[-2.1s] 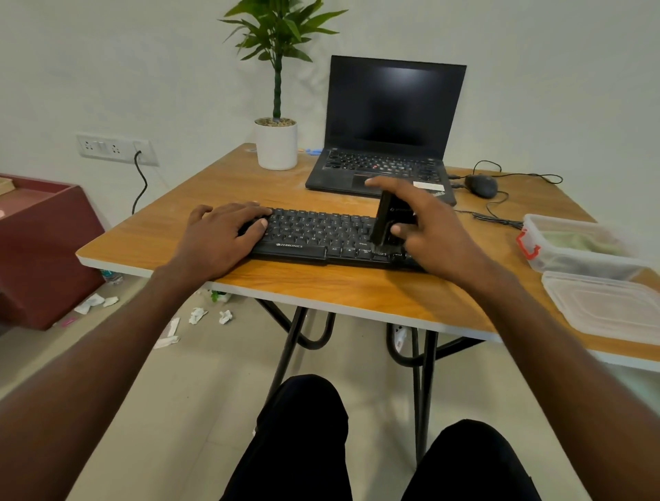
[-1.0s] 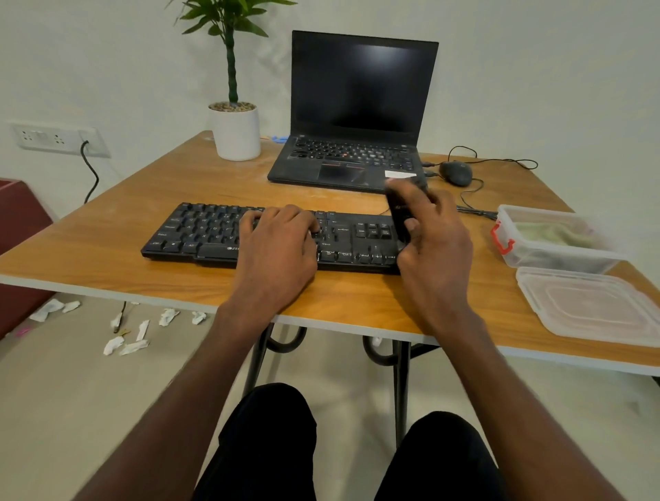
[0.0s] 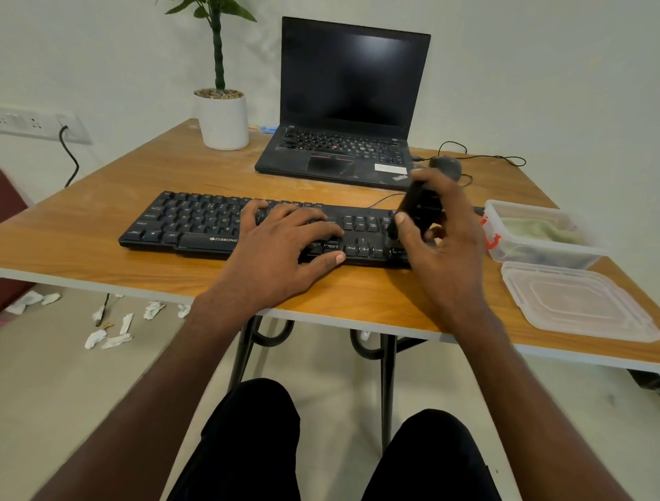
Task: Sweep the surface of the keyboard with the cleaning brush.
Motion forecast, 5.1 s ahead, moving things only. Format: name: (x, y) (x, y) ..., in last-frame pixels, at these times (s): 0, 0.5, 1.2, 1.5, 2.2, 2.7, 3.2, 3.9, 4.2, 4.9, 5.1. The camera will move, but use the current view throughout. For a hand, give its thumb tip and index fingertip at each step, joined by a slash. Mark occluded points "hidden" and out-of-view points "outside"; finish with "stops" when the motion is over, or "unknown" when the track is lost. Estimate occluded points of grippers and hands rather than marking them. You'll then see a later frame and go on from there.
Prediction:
black cleaning brush: (417, 207) (413, 211) (424, 212) (431, 209) (466, 203) (441, 210) (463, 216) (428, 211) (468, 212) (472, 209) (459, 204)
right hand: (399, 219)/(414, 172) (400, 217)/(409, 176) (409, 215)/(428, 176) (413, 215)/(438, 177) (442, 205)/(462, 171) (428, 213)/(437, 182) (443, 213)/(454, 185) (414, 217)/(431, 183) (447, 207)/(470, 180) (451, 204)/(486, 177) (439, 204)/(471, 175)

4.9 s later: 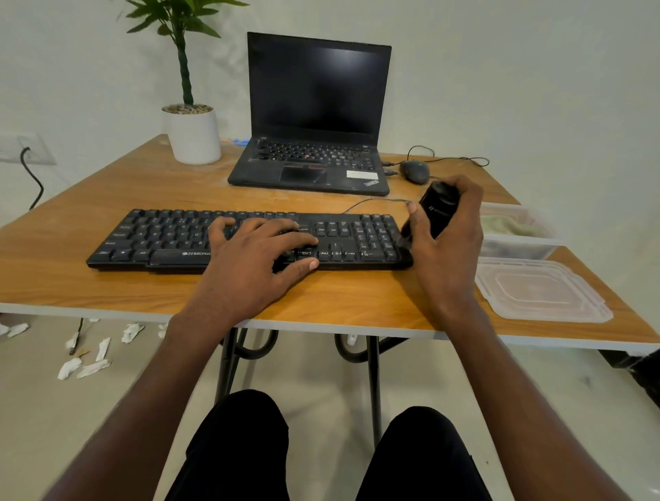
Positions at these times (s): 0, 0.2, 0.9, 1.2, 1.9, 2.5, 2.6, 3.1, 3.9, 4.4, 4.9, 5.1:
black cleaning brush: (435, 210) (422, 205) (145, 196) (73, 184) (77, 216) (90, 201) (91, 208) (114, 206) (82, 216) (113, 209) (115, 201) (153, 214)
left hand: (312, 257)/(312, 236) (308, 253)/(307, 228) (145, 282)/(142, 202) (133, 278)/(143, 221) (130, 278)/(140, 213) (133, 276)/(120, 185) (132, 276)/(116, 182) (132, 277)/(124, 190) (131, 278)/(131, 200) (131, 273)/(132, 204) stops
right hand: (416, 206)/(445, 179) (404, 206)/(431, 178) (115, 193)/(115, 145) (71, 191)/(47, 134) (89, 223)/(43, 178) (89, 215)/(71, 167) (91, 220)/(66, 174) (111, 216)/(91, 173) (90, 224)/(61, 180) (109, 216)/(97, 173) (113, 217)/(103, 167) (161, 224)/(119, 187)

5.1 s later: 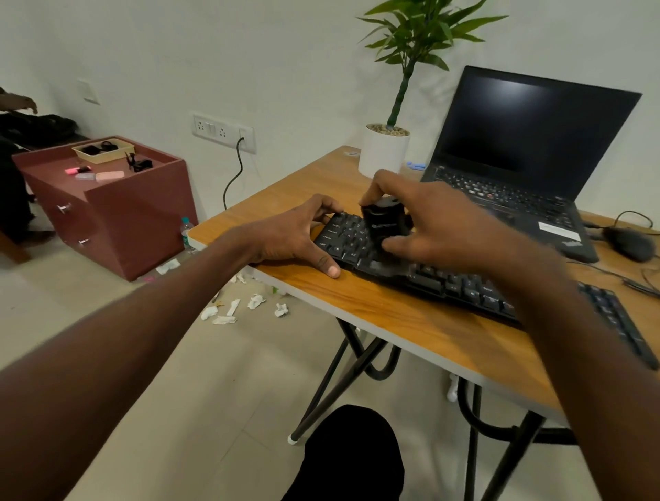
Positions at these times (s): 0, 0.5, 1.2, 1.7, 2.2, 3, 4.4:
black cleaning brush: (387, 229) (435, 252) (444, 244) (513, 266) (542, 269) (626, 292) (654, 295)
left hand: (333, 272)/(342, 212) (335, 272)/(342, 213) (351, 232)/(339, 204) (429, 243)/(416, 243) (453, 268)/(446, 256) (472, 297)/(467, 276) (566, 339)/(540, 308)
right hand: (388, 240)/(371, 199) (430, 262)/(412, 204) (449, 252)/(431, 197) (516, 271)/(500, 215) (536, 273)/(532, 214) (586, 292)/(620, 246) (624, 303)/(647, 269)

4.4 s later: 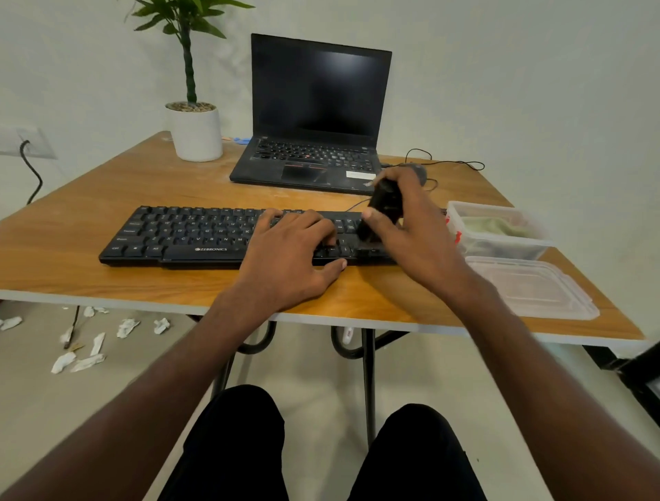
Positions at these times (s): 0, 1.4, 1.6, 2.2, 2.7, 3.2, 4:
black cleaning brush: (382, 207) (420, 217) (406, 214) (380, 214) (354, 207) (328, 214) (163, 214)
left hand: (346, 259)/(330, 241) (342, 258)/(334, 240) (342, 258)/(333, 239) (318, 231)/(312, 224) (265, 233)/(255, 226) (219, 213)/(222, 212) (99, 226)/(125, 221)
right hand: (366, 219)/(374, 189) (405, 214)/(411, 190) (395, 217)/(404, 192) (362, 206)/(381, 178) (331, 208)/(340, 179) (303, 216)/(315, 182) (148, 202)/(137, 167)

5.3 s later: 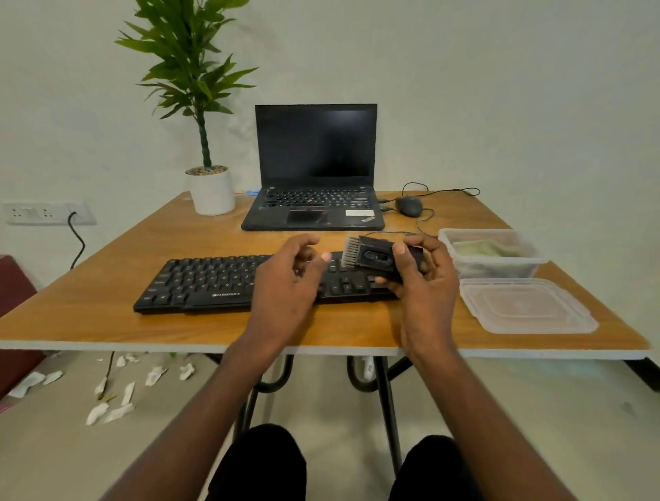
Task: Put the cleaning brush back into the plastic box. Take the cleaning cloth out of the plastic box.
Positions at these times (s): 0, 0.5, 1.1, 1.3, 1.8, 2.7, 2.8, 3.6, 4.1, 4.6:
black cleaning brush: (382, 257) (375, 258) (376, 263) (379, 259) (499, 272) (543, 298) stops
pale green cleaning cloth: (485, 249) (485, 249) (485, 249) (485, 249) (485, 249) (485, 249) (485, 249) (490, 218) (427, 220) (400, 241)
left hand: (326, 257)/(320, 236) (365, 277)/(358, 239) (365, 278)/(354, 242) (365, 271)/(353, 236) (486, 290)/(459, 258) (424, 284)/(416, 276) (423, 287)/(418, 278) (468, 199)/(443, 195) (414, 185)/(418, 185) (369, 217)/(355, 187)
right hand: (399, 248)/(408, 239) (363, 262)/(383, 246) (381, 264)/(386, 246) (386, 256)/(399, 238) (522, 275)/(531, 251) (526, 253)/(515, 240) (516, 243)/(504, 234) (494, 187)/(490, 189) (446, 203)/(443, 190) (415, 222)/(414, 206)

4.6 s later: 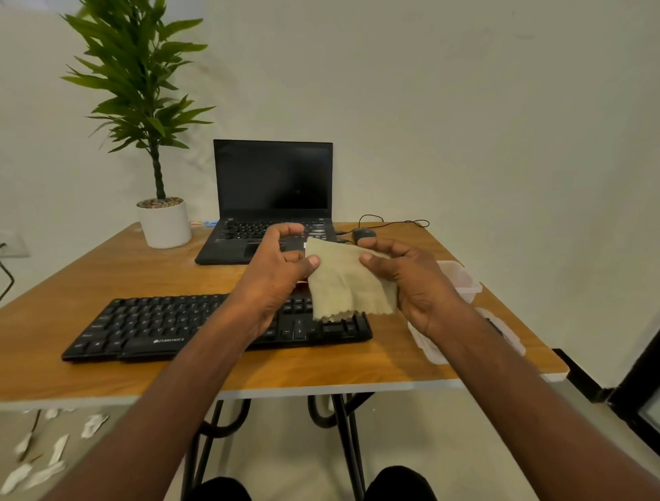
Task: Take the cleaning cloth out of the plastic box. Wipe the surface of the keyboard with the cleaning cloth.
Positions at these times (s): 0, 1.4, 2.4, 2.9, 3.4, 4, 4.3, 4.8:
pale green cleaning cloth: (349, 279) (257, 322) (125, 299) (120, 302) (118, 299) (144, 291) (125, 294) (127, 282)
left hand: (318, 257)/(306, 228) (231, 316)/(238, 303) (100, 310)/(112, 295) (93, 309)/(117, 292) (89, 310)/(115, 296) (97, 303)/(118, 292) stops
right hand: (361, 261)/(360, 246) (250, 304)/(252, 292) (126, 301)/(111, 292) (134, 299)/(104, 301) (125, 301)/(102, 302) (146, 290)/(138, 287) (137, 296)/(120, 295) (133, 284)/(116, 281)

